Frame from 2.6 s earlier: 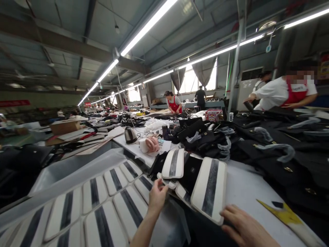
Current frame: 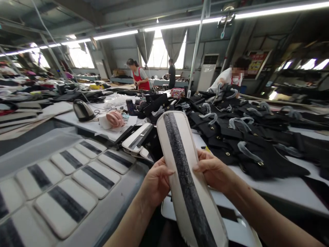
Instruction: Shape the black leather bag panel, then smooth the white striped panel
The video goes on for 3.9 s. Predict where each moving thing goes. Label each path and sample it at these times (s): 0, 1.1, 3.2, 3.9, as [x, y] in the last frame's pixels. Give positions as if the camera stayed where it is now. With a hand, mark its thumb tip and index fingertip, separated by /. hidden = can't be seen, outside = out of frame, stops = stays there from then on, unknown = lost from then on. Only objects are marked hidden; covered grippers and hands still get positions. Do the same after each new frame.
beige bag shell with slotted white insert: [226, 218] [204, 216] [201, 210] [204, 209]
white panel with dark stripe: [186, 175] [220, 181] [200, 201] [199, 201]
left hand: [174, 172]/[177, 157] [160, 194]/[160, 191] [168, 189]/[167, 191] [165, 183]/[170, 184]
right hand: [196, 170]/[183, 156] [237, 180]/[218, 166] [179, 211]/[180, 200] [175, 202]/[171, 190]

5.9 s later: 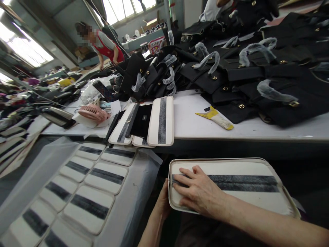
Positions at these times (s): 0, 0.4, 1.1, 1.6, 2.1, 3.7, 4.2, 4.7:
beige bag shell with slotted white insert: [230, 189] [232, 189] [236, 192] [232, 189] [231, 197] hidden hidden [222, 182]
white panel with dark stripe: [229, 184] [231, 184] [233, 185] [230, 185] [229, 194] [228, 186] [233, 182] [227, 182]
left hand: [169, 178]/[180, 177] [171, 179]/[177, 174] [175, 180]/[178, 173] [174, 181]/[175, 169] [173, 185]/[175, 170] [277, 206]/[299, 202] [281, 206]/[296, 191] [285, 209]/[299, 194]
right hand: [178, 200]/[176, 189] [180, 201]/[175, 187] [180, 202]/[175, 188] [183, 202]/[174, 183] [185, 198]/[173, 174] unknown

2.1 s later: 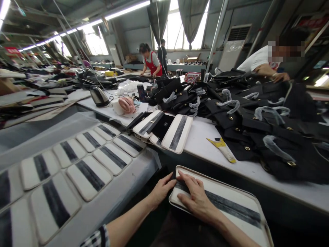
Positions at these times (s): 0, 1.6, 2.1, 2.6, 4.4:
beige bag shell with slotted white insert: [220, 206] hidden hidden [215, 197] [208, 194]
white panel with dark stripe: [219, 202] [220, 197] [224, 197] [219, 196] [213, 194]
left hand: [177, 180]/[179, 171] [254, 227]/[272, 231] [258, 230]/[273, 226] [260, 232]/[275, 228] [262, 228]/[274, 227]

